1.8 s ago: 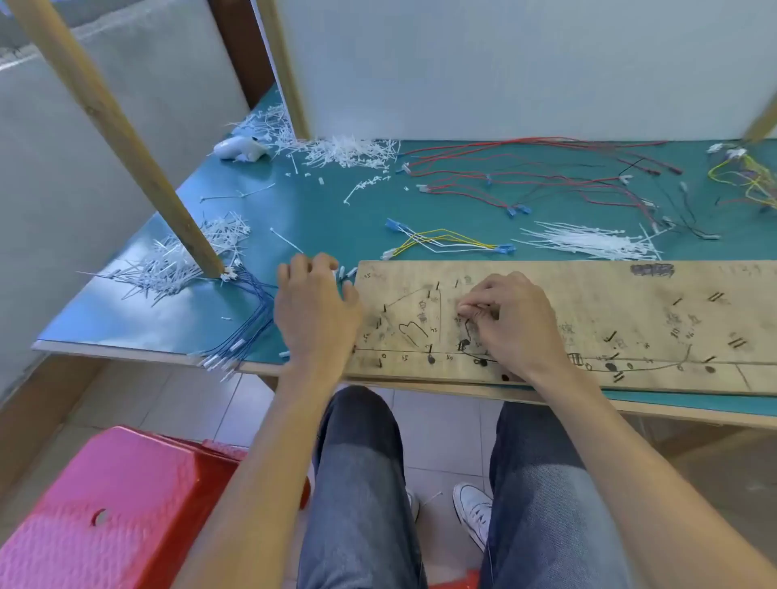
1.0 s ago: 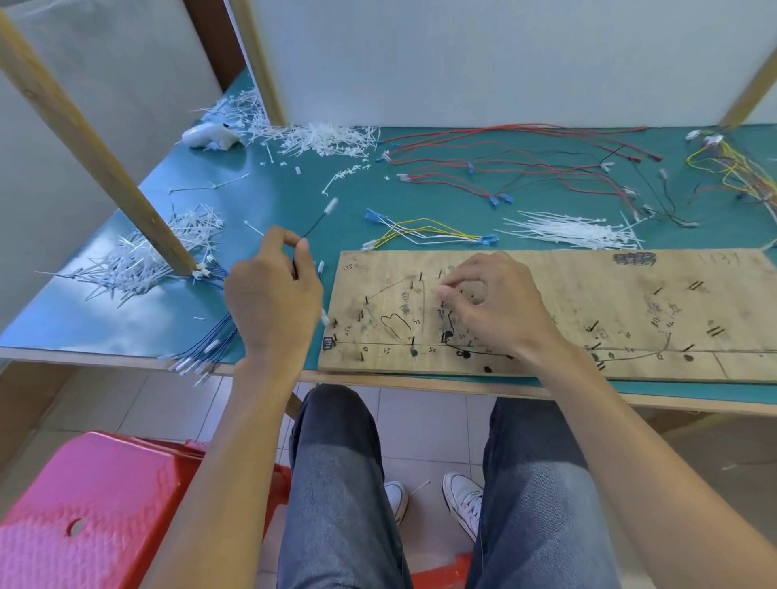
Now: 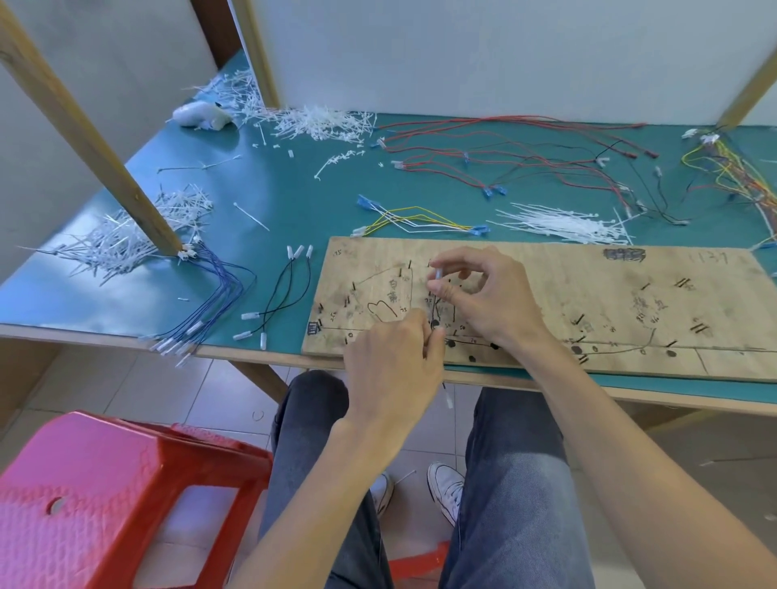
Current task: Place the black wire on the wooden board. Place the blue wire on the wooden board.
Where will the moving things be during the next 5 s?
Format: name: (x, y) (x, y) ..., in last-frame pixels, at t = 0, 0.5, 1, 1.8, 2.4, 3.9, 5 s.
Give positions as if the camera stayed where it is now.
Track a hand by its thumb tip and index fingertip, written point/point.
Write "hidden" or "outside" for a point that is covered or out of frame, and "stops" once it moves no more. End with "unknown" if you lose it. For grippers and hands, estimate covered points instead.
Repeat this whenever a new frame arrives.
black wire with white connectors: (435, 318) (433, 321) (444, 366) (454, 349) (442, 346) stops
left hand: (439, 323)/(420, 347) (441, 325)/(420, 343) (431, 324)/(415, 319) (449, 326)/(418, 334) (308, 265)/(306, 282) (224, 163)/(228, 177) (395, 305)/(386, 311)
right hand: (429, 284)/(432, 267) (423, 288)/(423, 273) (422, 301)/(428, 287) (431, 310)/(431, 270) (424, 318)/(426, 275) (439, 269)/(436, 265) (431, 241)/(434, 247)

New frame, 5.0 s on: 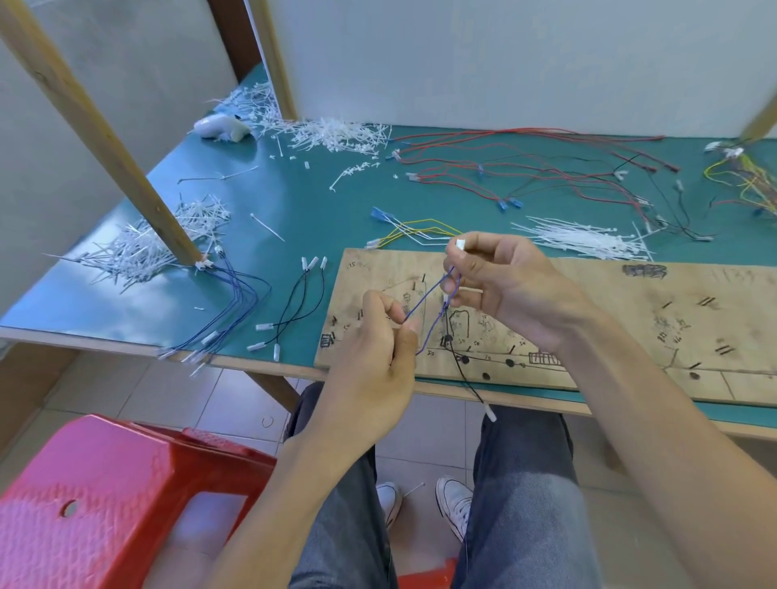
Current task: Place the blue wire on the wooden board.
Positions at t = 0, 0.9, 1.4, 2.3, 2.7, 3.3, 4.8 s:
blue wire with white connectors: (415, 328) (416, 323) (405, 325) (418, 337) (412, 342) (412, 347) (394, 340)
left hand: (409, 321)/(400, 327) (413, 332)/(415, 331) (402, 340)/(401, 329) (405, 354)/(409, 362) (404, 351)/(401, 364) (408, 360)/(405, 365) (357, 310)/(357, 309)
right hand: (446, 257)/(449, 264) (455, 269)/(444, 247) (437, 271)/(434, 259) (420, 273)/(416, 269) (419, 278)/(418, 269) (415, 279)/(411, 274) (405, 345)/(403, 344)

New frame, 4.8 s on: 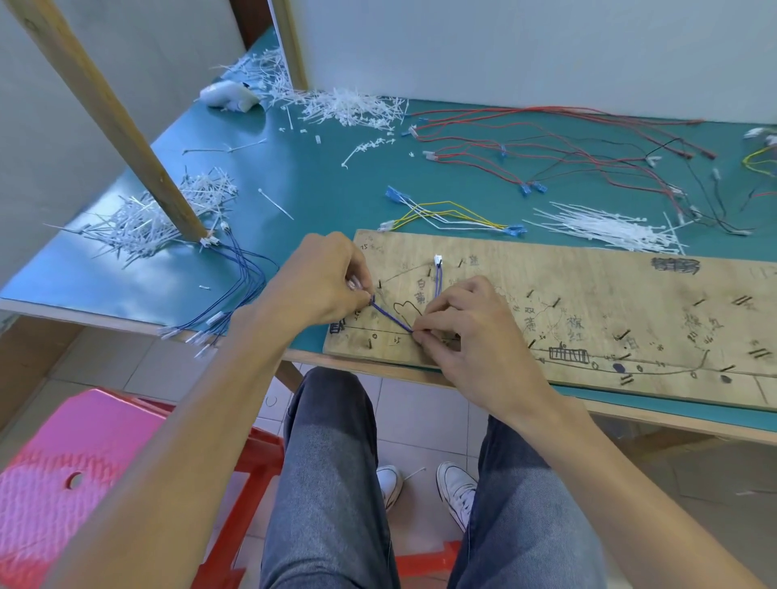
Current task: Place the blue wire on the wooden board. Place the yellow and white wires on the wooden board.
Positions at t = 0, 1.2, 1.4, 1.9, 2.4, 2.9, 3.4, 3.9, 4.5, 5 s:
blue wire with white connectors: (413, 332) (438, 327) stops
yellow and white wire pair: (449, 211) (462, 163) (467, 146) (470, 156) (454, 305) (425, 315) (424, 320) (421, 333) (427, 337) (433, 334)
left hand: (369, 296)/(369, 294) (392, 270)/(404, 256) (403, 245)/(406, 227) (448, 185)/(456, 208) (429, 317)/(427, 330) (412, 322)/(409, 333) (415, 331)/(406, 338) (419, 359)/(406, 350) (420, 354)/(406, 371) (392, 358)/(379, 345)
right hand: (418, 335)/(416, 333) (524, 164)/(521, 167) (532, 142)/(530, 141) (533, 99)/(541, 70) (466, 240)/(473, 221) (420, 258)/(422, 243) (424, 262)/(419, 249) (429, 270)/(415, 266) (429, 356)/(422, 354) (455, 359)/(441, 358)

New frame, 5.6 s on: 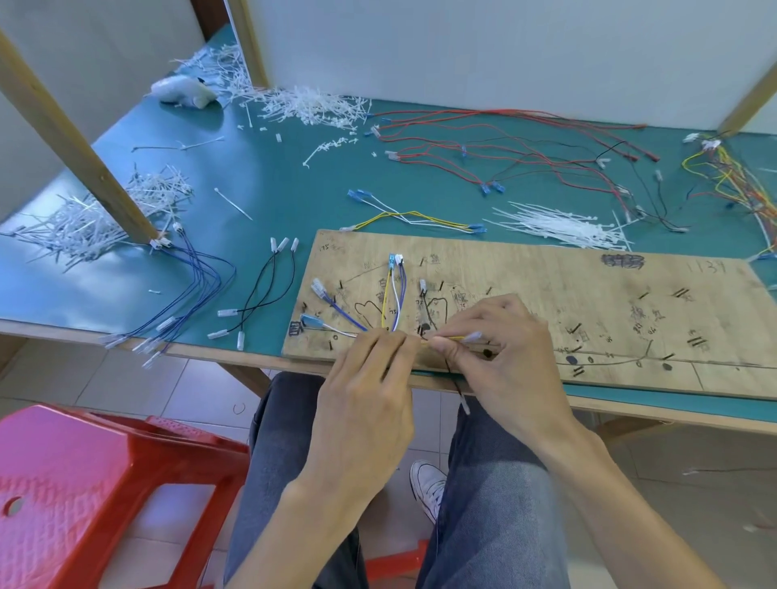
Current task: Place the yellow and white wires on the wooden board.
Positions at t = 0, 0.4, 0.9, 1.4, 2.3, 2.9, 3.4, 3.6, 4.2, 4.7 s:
black wire with white connectors: (447, 362) (447, 362) (447, 362) (447, 362) (447, 362) (447, 362) (422, 339) (429, 342) hidden hidden
yellow and white wire pair: (391, 327) (390, 332) (391, 328) (389, 329) (393, 326) (390, 326) (387, 332) (386, 334) (373, 336) (374, 327)
left hand: (387, 374)/(409, 341) (381, 379)/(400, 343) (383, 380)/(409, 334) (380, 405)/(428, 340) (378, 408)/(420, 348) (379, 397)/(411, 355) (382, 393)/(410, 343) (350, 353)/(366, 324) (341, 327)/(339, 331) (336, 296)/(334, 297)
right hand: (430, 339)/(432, 336) (431, 337)/(433, 333) (425, 300)/(438, 297) (422, 282)/(425, 275) (412, 280)/(417, 280) (423, 307)/(418, 293) (423, 344)/(421, 336) (405, 340)/(409, 315) (379, 336)/(382, 335) (378, 335)/(380, 332)

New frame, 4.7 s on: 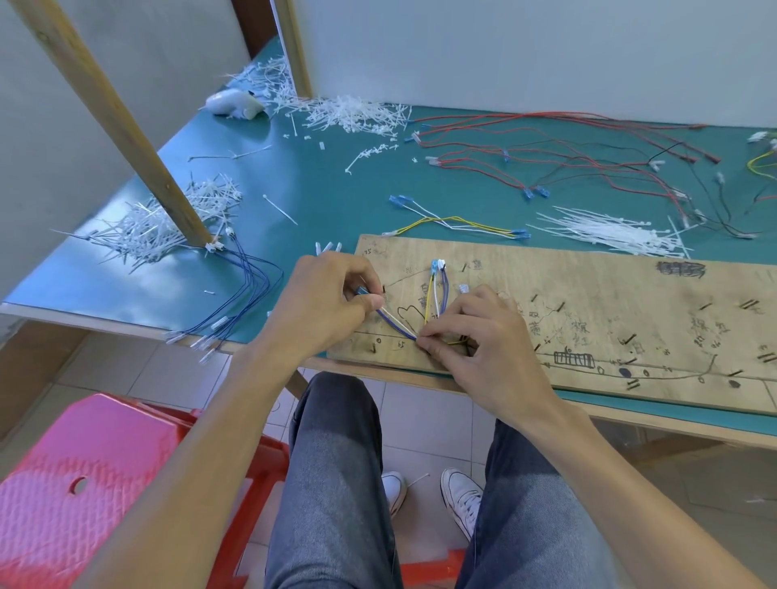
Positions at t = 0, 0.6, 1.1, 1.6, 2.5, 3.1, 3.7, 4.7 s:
black wire with white connectors: hidden hidden hidden (485, 351) (454, 376) (471, 345) (464, 366) (457, 352)
left hand: (380, 300)/(379, 300) (374, 294)/(378, 294) (364, 302)/(380, 296) (412, 375)/(429, 345) (407, 387)/(425, 349) (418, 360)/(436, 332) (421, 359)/(439, 336) (466, 397)/(456, 341)
right hand: (421, 339)/(423, 337) (422, 339)/(424, 336) (427, 341)/(429, 316) (467, 357)/(471, 344) (450, 373)/(456, 359) (478, 335)/(480, 324) (462, 358)/(468, 337) (444, 385)/(466, 324)

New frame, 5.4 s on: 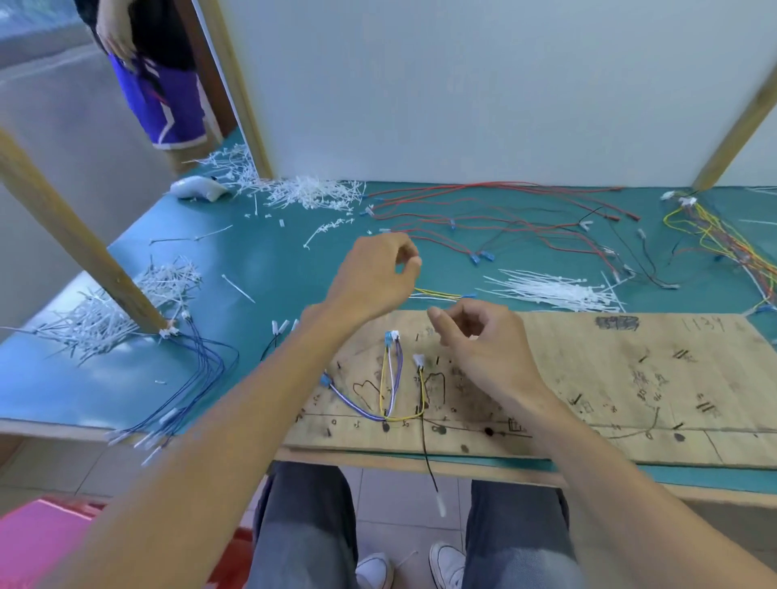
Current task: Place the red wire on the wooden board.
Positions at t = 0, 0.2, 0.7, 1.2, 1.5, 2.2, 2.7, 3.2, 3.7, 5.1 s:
long red wire: (504, 186) (504, 186) (510, 178) (507, 162) (514, 155) (548, 185) (475, 408) (393, 416) (399, 424) (500, 422)
left hand: (413, 262)/(413, 265) (396, 223)/(401, 229) (382, 196)/(385, 187) (400, 147)/(405, 150) (426, 168)/(429, 171) (338, 259)/(345, 261) (329, 329)/(332, 328) (290, 388)/(306, 382) (295, 394)/(301, 386) (361, 467)/(382, 420)
right hand: (432, 308)/(440, 337) (436, 290)/(442, 318) (434, 295)/(440, 316) (436, 285)/(443, 312) (505, 194)/(481, 206) (543, 183)/(535, 185) (472, 324)/(461, 334) (396, 395)/(394, 397) (401, 404)/(403, 407) (511, 410)/(504, 411)

